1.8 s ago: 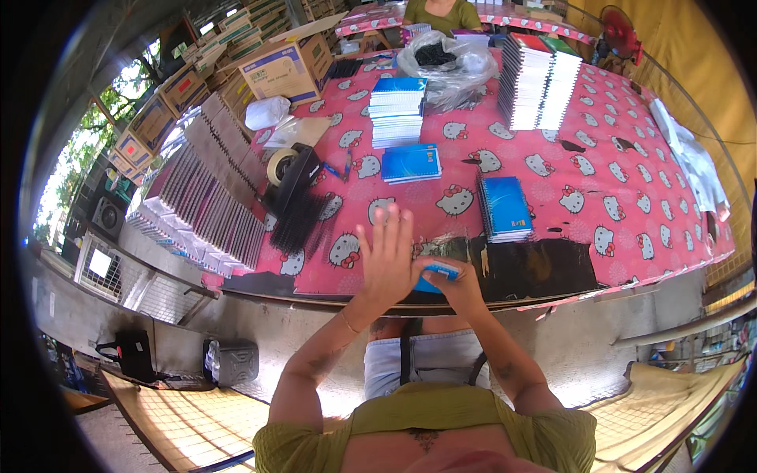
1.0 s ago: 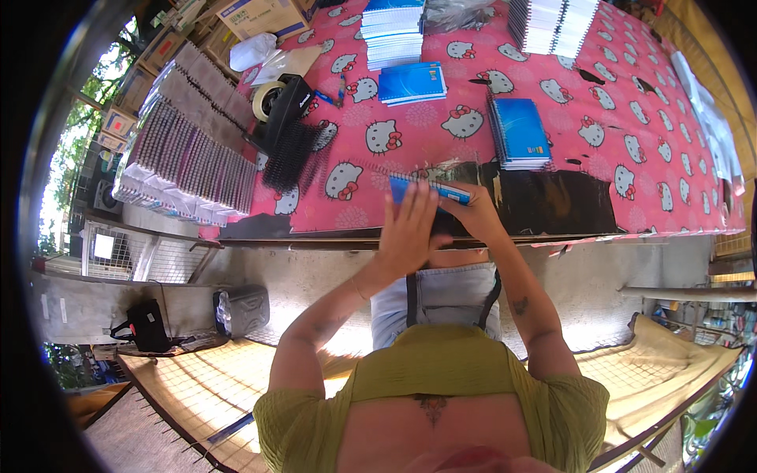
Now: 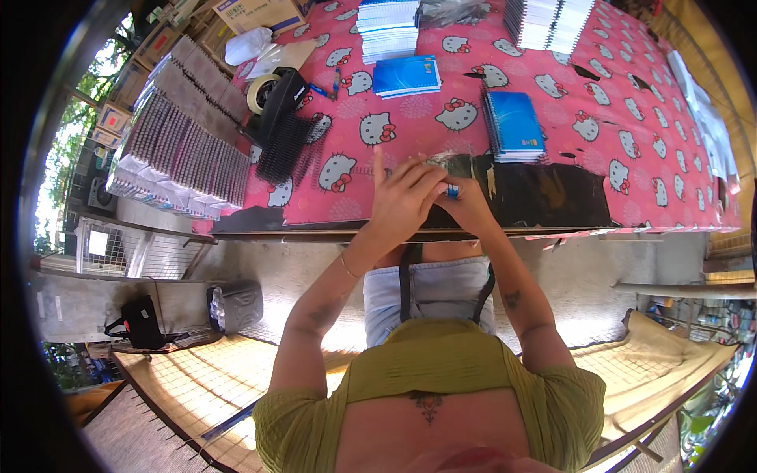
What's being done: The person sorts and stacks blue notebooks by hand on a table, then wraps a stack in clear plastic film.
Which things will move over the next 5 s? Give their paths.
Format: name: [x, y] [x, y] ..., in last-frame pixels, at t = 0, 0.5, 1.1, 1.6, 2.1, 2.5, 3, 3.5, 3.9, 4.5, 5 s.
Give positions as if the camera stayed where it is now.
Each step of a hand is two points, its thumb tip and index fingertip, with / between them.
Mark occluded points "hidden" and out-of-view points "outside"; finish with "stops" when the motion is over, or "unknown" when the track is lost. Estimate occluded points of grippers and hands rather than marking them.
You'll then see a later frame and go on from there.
blue spiral notebook: [423, 187] [422, 186] [434, 188] [520, 117] stops
blue spiral notebook: [405, 73] [405, 73] [405, 73] [405, 73] [408, 71] [438, 124] [444, 171] [433, 171] [432, 171] [431, 177] [435, 180]
black spiral binding coil: [393, 175] [403, 177] [432, 176] [492, 118] stops
black spiral binding coil: hidden hidden hidden hidden hidden hidden hidden [364, 168] [367, 165] [381, 163] [400, 160]
left hand: [443, 190]/[441, 170] [447, 189]/[445, 180] [443, 191]/[442, 177] [504, 110]/[506, 87] [442, 84]/[441, 69] [425, 131]/[438, 113] [346, 138]/[337, 129] [386, 169]/[385, 156] [388, 161]/[389, 157] [404, 171]/[405, 154] [436, 186]/[407, 136]
right hand: [431, 197]/[431, 185] [463, 188]/[457, 176] [463, 183]/[468, 178] [536, 109]/[535, 91] [539, 113]/[555, 96] [471, 158]/[489, 120] [459, 175]/[465, 167] [449, 177]/[445, 164] [448, 176]/[446, 165] [449, 181]/[446, 168] [446, 184]/[443, 171]

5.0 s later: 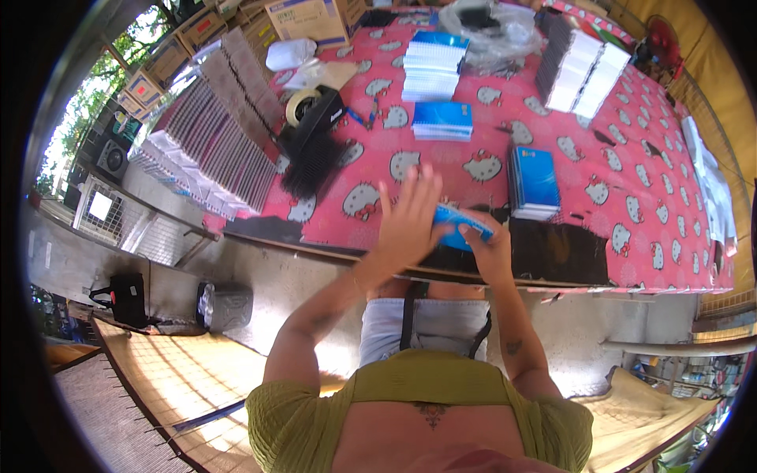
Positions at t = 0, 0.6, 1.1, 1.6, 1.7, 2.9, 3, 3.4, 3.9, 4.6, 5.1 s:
blue spiral notebook: [455, 226] [451, 225] [445, 234] [432, 227] [432, 228] [475, 203] [520, 157] [533, 176] stops
blue spiral notebook: [442, 115] [442, 115] [442, 115] [442, 115] [442, 115] [442, 115] [442, 115] [442, 115] [438, 113] [452, 227] [456, 224]
black spiral binding coil: [426, 202] [435, 204] [429, 218] [418, 213] [416, 213] [474, 192] [513, 171] stops
black spiral binding coil: hidden hidden hidden hidden hidden hidden hidden hidden hidden [321, 165] [396, 209]
left hand: [451, 230]/[432, 179] [455, 274]/[449, 229] [447, 235]/[449, 212] [458, 278]/[451, 233] [463, 261]/[451, 212] [460, 201]/[469, 191] [495, 170]/[508, 161] [506, 184]/[519, 181] [428, 136]/[438, 124] [340, 168]/[337, 164] [410, 215]/[412, 203]
right hand: [461, 230]/[460, 216] [459, 227]/[462, 209] [452, 235]/[459, 214] [444, 236]/[440, 216] [445, 237]/[441, 218] [511, 208]/[523, 191] [544, 203]/[565, 181] [541, 210]/[554, 186] [509, 234]/[516, 208] [461, 233]/[470, 218] [464, 228]/[463, 219]

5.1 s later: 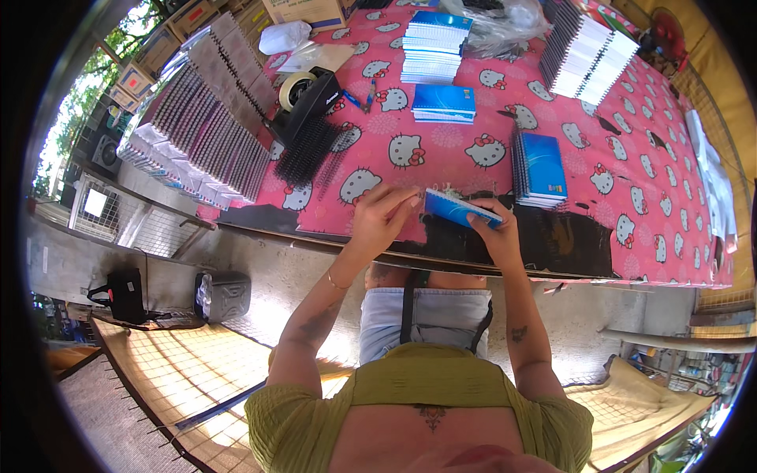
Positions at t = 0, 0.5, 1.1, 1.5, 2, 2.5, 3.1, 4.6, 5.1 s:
blue spiral notebook: [461, 212] [461, 215] [463, 219] [462, 218] [456, 225] [454, 225] [458, 224] [453, 222] [447, 218]
black spiral binding coil: [400, 195] [410, 191] [421, 186] [413, 188] [406, 199] [403, 196] [423, 194] [428, 205] [422, 201]
left hand: [414, 202]/[416, 189] [429, 202]/[436, 184] [440, 202]/[441, 181] [440, 210]/[437, 192] [431, 210]/[426, 202] [428, 212]/[424, 198] [454, 231]/[436, 180] [448, 224]/[445, 194] [468, 248]/[449, 197]
right hand: [469, 216]/[469, 206] [470, 220]/[468, 206] [475, 223]/[474, 209] [474, 225]/[469, 210] [465, 230]/[461, 216] [463, 231]/[459, 217] [464, 227]/[464, 213] [454, 228]/[449, 212] [455, 225]/[452, 207]

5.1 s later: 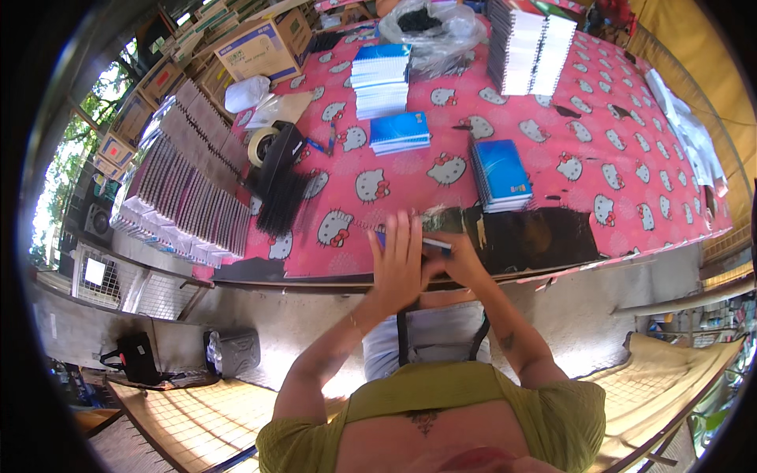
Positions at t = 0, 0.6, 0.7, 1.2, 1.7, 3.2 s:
blue spiral notebook: [416, 242] [411, 241] [410, 241] [413, 244] [421, 239] [493, 166]
black spiral binding coil: [390, 231] [397, 230] [403, 231] [402, 236] [419, 226] [473, 175]
left hand: [443, 266]/[414, 222] [451, 264]/[426, 216] [451, 292]/[434, 247] [434, 245]/[433, 234] [428, 241]/[427, 230] [501, 132]/[476, 103]
right hand: [427, 246]/[420, 230] [427, 254]/[419, 235] [426, 249]/[420, 230] [444, 250]/[441, 236] [449, 232]/[452, 219] [491, 200]/[492, 200]

